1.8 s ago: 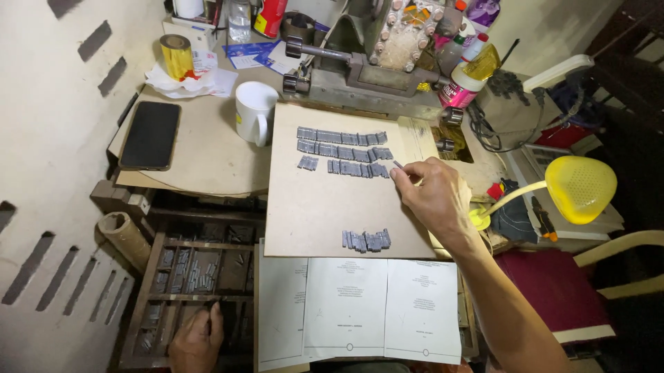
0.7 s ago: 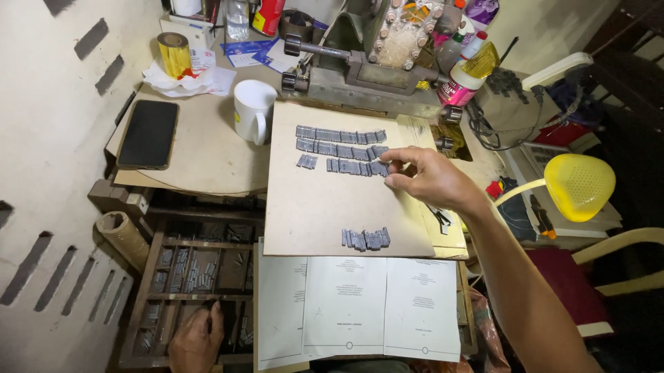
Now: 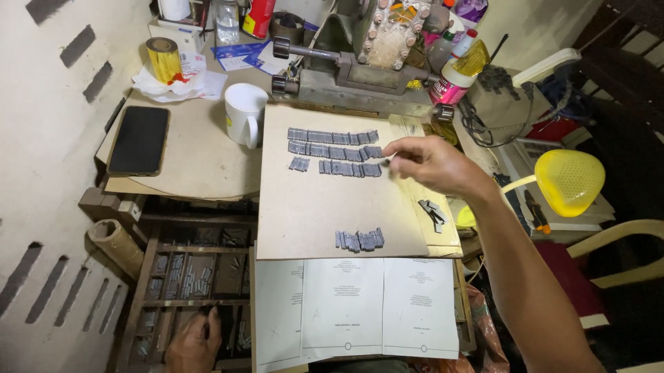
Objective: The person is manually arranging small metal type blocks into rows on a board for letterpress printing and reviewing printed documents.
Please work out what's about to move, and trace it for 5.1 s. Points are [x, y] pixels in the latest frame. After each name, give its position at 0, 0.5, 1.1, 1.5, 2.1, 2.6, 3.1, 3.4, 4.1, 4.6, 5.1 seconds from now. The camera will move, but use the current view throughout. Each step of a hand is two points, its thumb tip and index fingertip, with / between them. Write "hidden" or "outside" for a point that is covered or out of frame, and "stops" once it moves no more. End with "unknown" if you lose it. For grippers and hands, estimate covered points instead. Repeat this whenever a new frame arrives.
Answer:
small cluster of metal type: [299, 164] [299, 164] [299, 164] [299, 164] [307, 165] [314, 168] [313, 167] [313, 167] hidden hidden hidden
left hand: [211, 313]/[206, 338] [212, 312]/[207, 335] [212, 311]/[205, 335] [208, 238]/[208, 232] [302, 178]/[305, 158] [302, 176]/[316, 158] [273, 163]/[307, 149] [275, 166]/[313, 154] [283, 176]/[320, 162] [286, 176]/[318, 161] [289, 176]/[314, 169]
right hand: [390, 166]/[381, 160] [392, 166]/[388, 157] [389, 169]/[384, 165] [395, 173]/[387, 160] [391, 180]/[380, 159] [391, 180]/[379, 161] [390, 181]/[380, 162] [390, 183]/[380, 163] [384, 179]/[378, 164] stops

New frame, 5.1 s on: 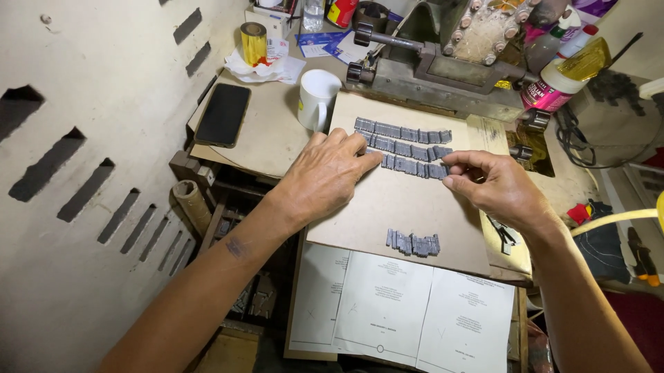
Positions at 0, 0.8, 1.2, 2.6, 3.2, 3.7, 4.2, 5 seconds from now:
small cluster of metal type: hidden [361, 157] [360, 157] [368, 163] [368, 163] [368, 163] [368, 163] [373, 167]
left hand: [346, 164]/[373, 161] [341, 169]/[361, 168] [340, 171]/[361, 168] [335, 164]/[354, 145] [334, 162]/[353, 147] [333, 161]/[353, 146] [335, 161]/[353, 146] [378, 181]/[365, 148]
right hand: [447, 181]/[442, 165] [447, 182]/[441, 166] [449, 181]/[446, 163] [532, 232]/[528, 243] [501, 242]/[494, 253] [369, 321]/[364, 323] [459, 352]/[460, 356] [541, 305]/[540, 299]

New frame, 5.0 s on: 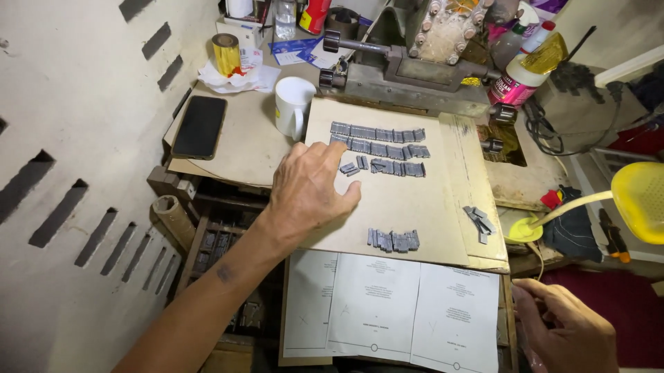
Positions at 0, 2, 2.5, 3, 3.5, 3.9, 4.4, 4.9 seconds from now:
long row of metal type: [397, 168] [397, 168] [397, 168] [399, 165] [398, 166] [398, 167] [401, 177] [410, 191]
small cluster of metal type: [350, 169] [332, 159] stops
left hand: [355, 182]/[341, 151] [328, 178]/[324, 150] [334, 175]/[359, 164] [342, 169]/[363, 159] [349, 169]/[374, 156] [354, 176]/[369, 165] [353, 180]/[366, 179] [369, 187]/[376, 192]
right hand: [518, 289]/[517, 283] [423, 279]/[406, 278] [445, 191]/[444, 171] [427, 176]/[420, 151] [424, 174]/[417, 152] [417, 176]/[413, 162] [423, 185]/[416, 172] [431, 201]/[426, 190]

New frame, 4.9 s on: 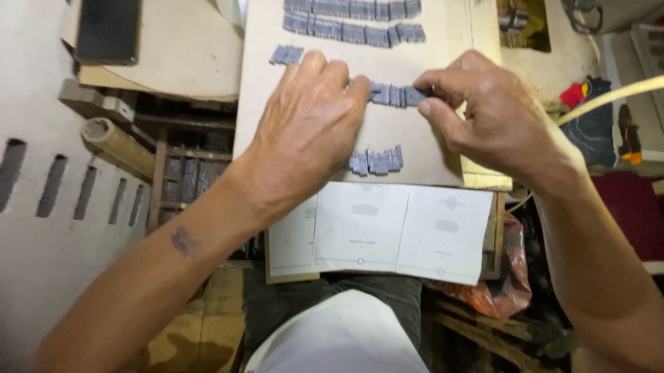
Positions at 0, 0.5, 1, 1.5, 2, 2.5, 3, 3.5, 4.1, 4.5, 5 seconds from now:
printed sheet with cardboard backing: [293, 234] hidden hidden hidden [283, 221] [293, 216] [250, 205] [252, 206] [255, 215] stops
printed title page sheet: [361, 228] [361, 228] [361, 228] [361, 228] [361, 228] [362, 209] [395, 195] [389, 201] [386, 212] [389, 216] [387, 223]
printed title page sheet: [444, 235] [444, 235] [444, 235] [444, 235] [444, 235] [444, 225] [469, 219] [459, 233] stops
left hand: [338, 93]/[349, 99] [235, 77]/[241, 40] [245, 72]/[277, 57] [234, 78]/[268, 58] [259, 237]/[245, 213] [293, 254]/[263, 226] [221, 249]/[209, 241] [220, 251]/[202, 241] [349, 244]/[362, 213] [362, 245]/[383, 227] [356, 257]/[368, 245]
right hand: [421, 108]/[416, 93] [469, 108]/[464, 73] unknown

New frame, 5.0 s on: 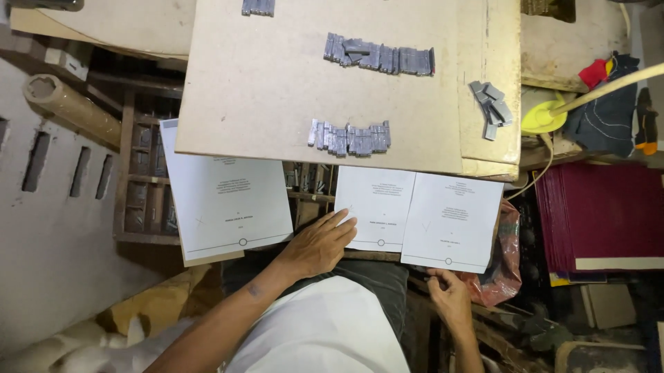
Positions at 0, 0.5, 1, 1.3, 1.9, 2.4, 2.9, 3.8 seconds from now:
left hand: [341, 243]/[354, 231] [339, 242]/[352, 235] [330, 246]/[342, 238] [329, 246]/[339, 239] [325, 248]/[332, 247] [324, 246]/[326, 252] stops
right hand: [433, 280]/[427, 272] [428, 283]/[421, 277] [423, 285]/[415, 280] [426, 259]/[418, 257] [428, 250]/[424, 245] stops

